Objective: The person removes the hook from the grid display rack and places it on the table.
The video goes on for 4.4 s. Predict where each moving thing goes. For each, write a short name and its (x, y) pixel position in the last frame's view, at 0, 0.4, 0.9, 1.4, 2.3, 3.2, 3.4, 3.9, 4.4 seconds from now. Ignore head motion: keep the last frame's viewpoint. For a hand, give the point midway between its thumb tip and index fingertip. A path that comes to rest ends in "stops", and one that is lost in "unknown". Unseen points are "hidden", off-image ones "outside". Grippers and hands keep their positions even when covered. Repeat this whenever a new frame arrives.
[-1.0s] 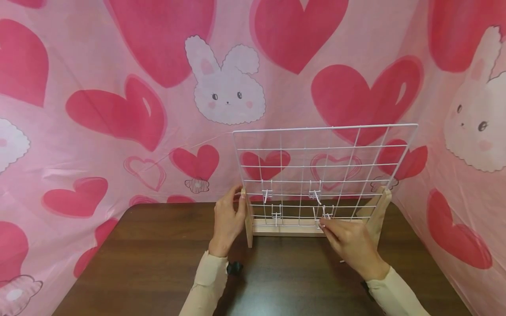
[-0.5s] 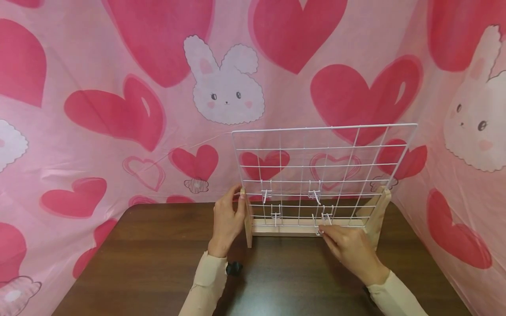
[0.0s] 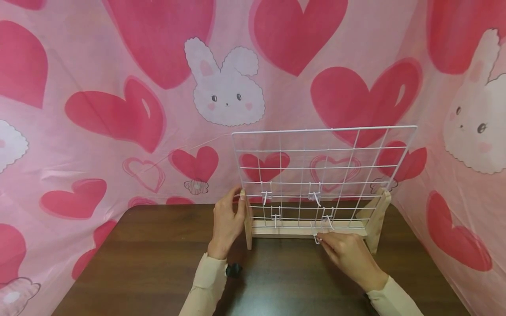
white wire hook: (319, 237) (318, 240) (319, 242) (322, 245) (328, 244) stops
right hand: (319, 241) (320, 244) (322, 250) (325, 254) (333, 253) (333, 256) (333, 257) (335, 260) (336, 260)

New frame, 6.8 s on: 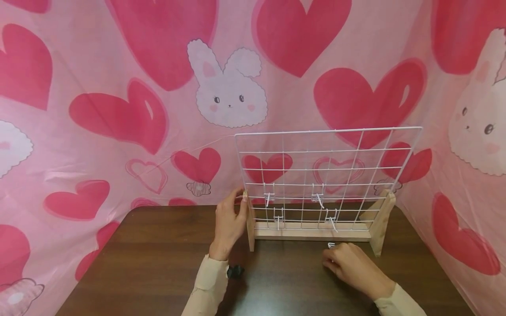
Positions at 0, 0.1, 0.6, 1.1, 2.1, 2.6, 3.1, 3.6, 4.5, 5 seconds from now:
right hand: (328, 267) (326, 266) (322, 256) (319, 248) (322, 230) (325, 219) (325, 210) (322, 205) stops

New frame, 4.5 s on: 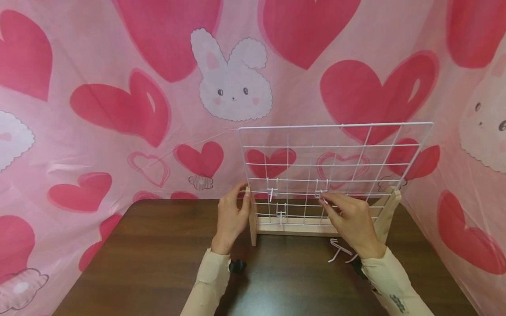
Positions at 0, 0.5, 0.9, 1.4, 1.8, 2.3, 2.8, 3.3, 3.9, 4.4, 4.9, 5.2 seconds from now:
white wire hook: (321, 192) (322, 192) (322, 188) (323, 187) (325, 190) (327, 195) (325, 201) (325, 209) (324, 217) (322, 222) (320, 227) (318, 231)
right hand: (324, 201) (324, 199) (323, 194) (325, 193) (327, 198) (330, 205) (327, 211) (326, 219) (326, 227) (325, 232) (322, 239) (320, 240)

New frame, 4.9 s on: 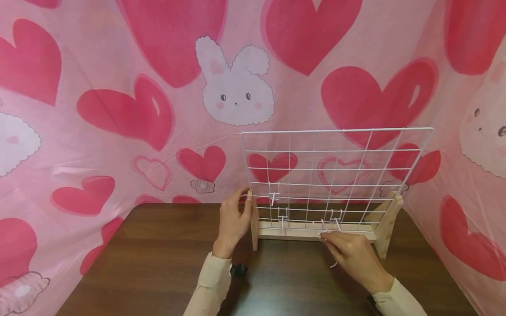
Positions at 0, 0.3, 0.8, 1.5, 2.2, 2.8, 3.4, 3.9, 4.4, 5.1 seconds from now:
white wire hook: (322, 231) (319, 235) (317, 240) (317, 243) (318, 247) (317, 250) (318, 250) (320, 249) (320, 252) (315, 263)
right hand: (323, 243) (321, 245) (320, 248) (320, 251) (323, 258) (323, 262) (322, 268) (322, 268) (325, 268) (320, 271)

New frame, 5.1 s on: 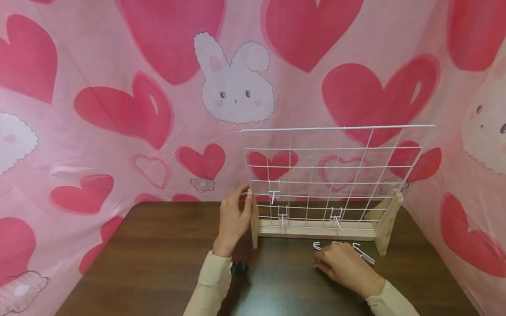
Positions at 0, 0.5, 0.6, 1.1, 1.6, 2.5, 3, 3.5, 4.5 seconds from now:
right hand: (320, 269) (309, 252) (305, 248) (293, 223) (282, 209) (272, 201) (271, 200) (274, 199) (275, 196)

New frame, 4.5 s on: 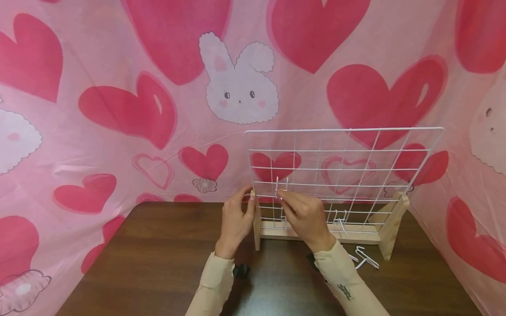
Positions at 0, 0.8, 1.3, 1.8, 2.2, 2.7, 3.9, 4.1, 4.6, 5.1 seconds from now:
white wire hook: (281, 190) (291, 196) (298, 199) (301, 205) (301, 210) (304, 216) (302, 228) (302, 231) (302, 236) (301, 240)
right hand: (278, 198) (289, 205) (296, 208) (300, 214) (300, 218) (302, 224) (301, 238) (301, 239) (303, 245) (305, 250)

